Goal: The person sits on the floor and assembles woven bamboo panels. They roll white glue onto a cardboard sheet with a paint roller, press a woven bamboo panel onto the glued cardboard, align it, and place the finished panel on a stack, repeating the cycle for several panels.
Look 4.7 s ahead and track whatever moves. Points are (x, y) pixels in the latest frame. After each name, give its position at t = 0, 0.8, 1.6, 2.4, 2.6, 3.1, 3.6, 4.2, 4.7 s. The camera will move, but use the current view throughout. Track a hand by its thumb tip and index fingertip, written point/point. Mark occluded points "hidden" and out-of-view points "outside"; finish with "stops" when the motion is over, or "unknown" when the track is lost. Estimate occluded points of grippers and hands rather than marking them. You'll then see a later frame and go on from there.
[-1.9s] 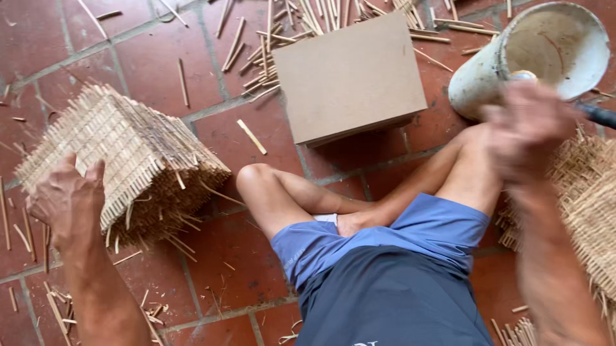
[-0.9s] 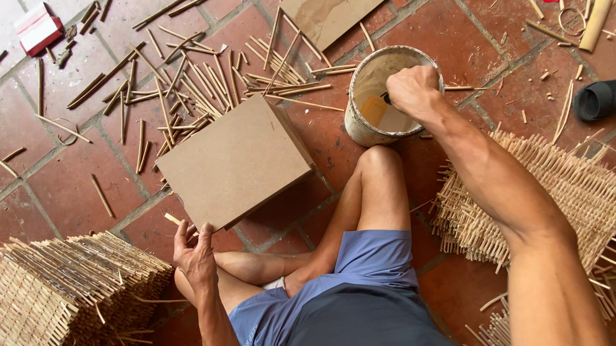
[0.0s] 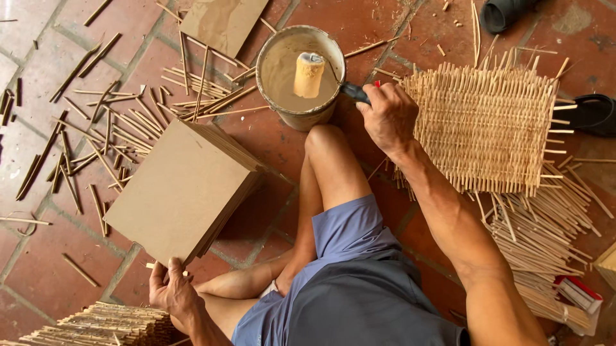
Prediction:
paint roller with black handle: (312, 75) (278, 71) (88, 236) (91, 206) (89, 204) (123, 205) (62, 247) (62, 235) (123, 215)
left hand: (173, 259)/(161, 259) (162, 271)/(155, 264) (153, 270)/(144, 269) (135, 283)/(122, 288) (133, 285)/(121, 290) (131, 289)/(122, 295) (133, 290)/(123, 296) (141, 282)/(132, 288) (146, 279)/(138, 285)
right hand: (357, 104)/(366, 91) (363, 99)/(359, 106) (169, 170)/(156, 159) (154, 148)/(141, 137) (157, 150)/(148, 136) (183, 140)/(173, 126) (105, 181)/(95, 171) (103, 176)/(92, 167) (178, 159)/(174, 145)

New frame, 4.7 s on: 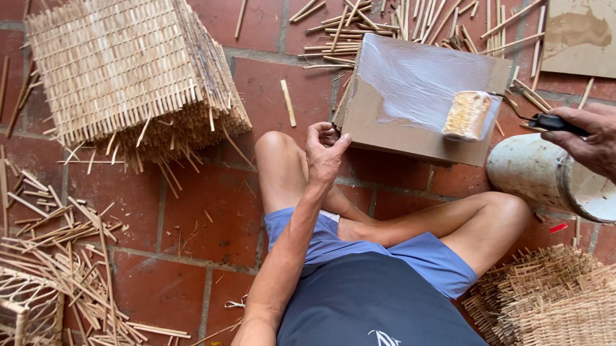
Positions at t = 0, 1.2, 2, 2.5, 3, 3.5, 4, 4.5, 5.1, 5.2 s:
paint roller with black handle: (470, 115) (401, 133) (492, 96) (422, 77) (360, 122) (344, 129) (365, 141) (485, 155) (435, 152) (498, 164)
left hand: (348, 137)/(332, 128) (327, 146)/(318, 136) (322, 175)/(326, 171) (330, 173)/(332, 167) (326, 174)/(321, 159) (322, 178)/(317, 160) (327, 181)/(321, 165) (336, 169)/(331, 157) stops
right hand: (527, 130)/(535, 115) (447, 189)/(451, 167) (472, 165)/(478, 169) (408, 143)/(416, 147) (349, 181)/(365, 171) (345, 193)/(361, 181) (437, 155)/(445, 136) (557, 174)/(566, 161) (514, 170)/(522, 151) (574, 184)/(587, 170)

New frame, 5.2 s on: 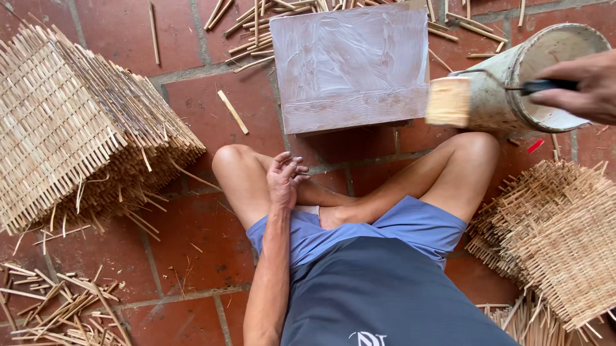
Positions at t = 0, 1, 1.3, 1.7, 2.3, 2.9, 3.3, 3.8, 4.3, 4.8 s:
paint roller with black handle: (450, 101) (458, 47) (339, 43) (403, 20) (302, 14) outside (294, 23) (484, 43) (560, 106) (548, 138)
left hand: (295, 157)/(290, 148) (293, 150)/(291, 145) (285, 144)/(289, 147) (281, 145)/(289, 143) (280, 142)/(288, 139) (288, 144)/(292, 141) (282, 142)/(287, 138) (286, 152)/(290, 148) (307, 173)/(318, 179) (391, 224)/(393, 216)
right hand: (526, 97)/(534, 80) (503, 42)/(503, 26) (411, 25)/(409, 5) (480, 4)/outside outside outside (367, 1)/outside (540, 54)/(549, 35) (548, 183)/(570, 166) (553, 281)/(565, 276)

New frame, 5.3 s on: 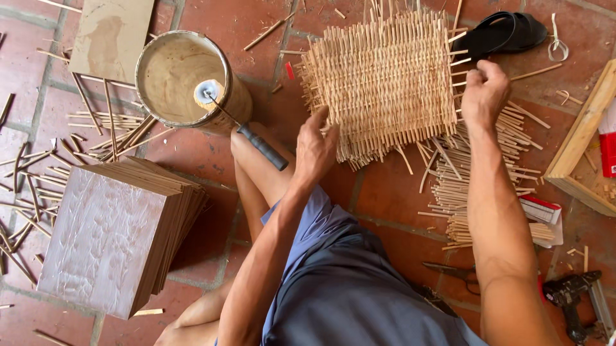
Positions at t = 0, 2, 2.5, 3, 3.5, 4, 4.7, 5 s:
woven bamboo panel: (387, 85) (302, 54) (178, 180) (199, 221) (202, 212) (197, 207) (288, 208) (228, 191)
right hand: (471, 61)/(474, 50) (340, 48)/(324, 26) (195, 168)/(183, 162) (171, 193)/(166, 189) (160, 184)/(155, 181) (173, 187)/(166, 181) (182, 183)/(142, 169) (182, 176)/(176, 167)

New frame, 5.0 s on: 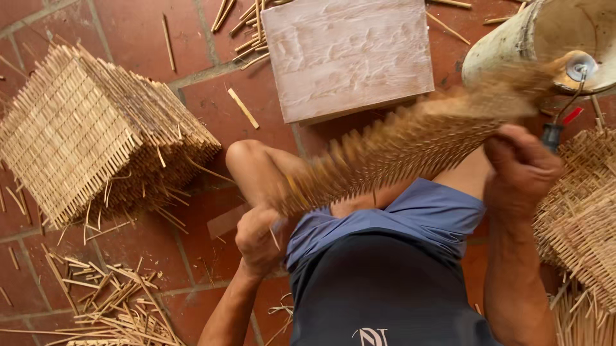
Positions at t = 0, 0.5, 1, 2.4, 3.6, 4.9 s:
woven bamboo panel: (404, 144) (344, 57) (347, 42) (357, 34) (338, 45) (347, 103)
left hand: (296, 219)/(289, 204) (260, 112)/(257, 94) (271, 83)/(269, 70) (281, 63)/(280, 61) (262, 76)/(257, 76) (279, 128)/(277, 118)
right hand: (484, 142)/(492, 131) (428, 67)/(431, 51) (424, 45)/(429, 33) (439, 28)/(436, 16) (422, 36)/(421, 27) (426, 104)/(428, 104)

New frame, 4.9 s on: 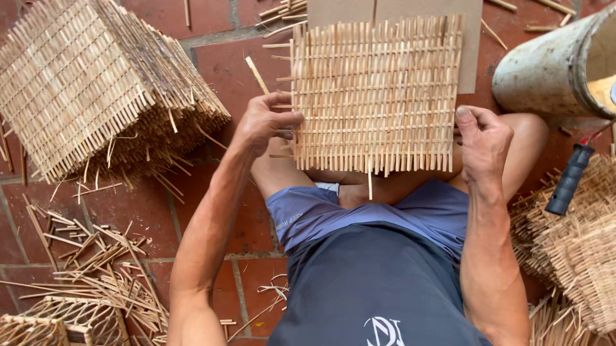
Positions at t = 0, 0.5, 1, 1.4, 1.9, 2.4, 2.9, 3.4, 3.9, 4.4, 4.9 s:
woven bamboo panel: (375, 96) (391, 92) (398, 106) (375, 110) (367, 116) (369, 115) (372, 128) (367, 88) (367, 82) (250, 56) (56, 75)
left hand: (300, 113)/(298, 101) (305, 116)/(306, 95) (301, 128)/(300, 115) (284, 136)/(282, 118) (284, 145)/(283, 129) (280, 151)/(280, 133) (282, 158)/(285, 142) (266, 137)/(270, 134) (259, 145)/(254, 132) (144, 109)/(141, 94) outside
right hand: (457, 110)/(458, 110) (454, 122)/(459, 115) (465, 136)/(471, 130) (456, 155)/(471, 140) (453, 168)/(473, 149) (458, 169)/(476, 149) (460, 151)/(458, 135) (479, 101)/(477, 93) (462, 98)/(461, 92) (359, 28)/(355, 27) outside

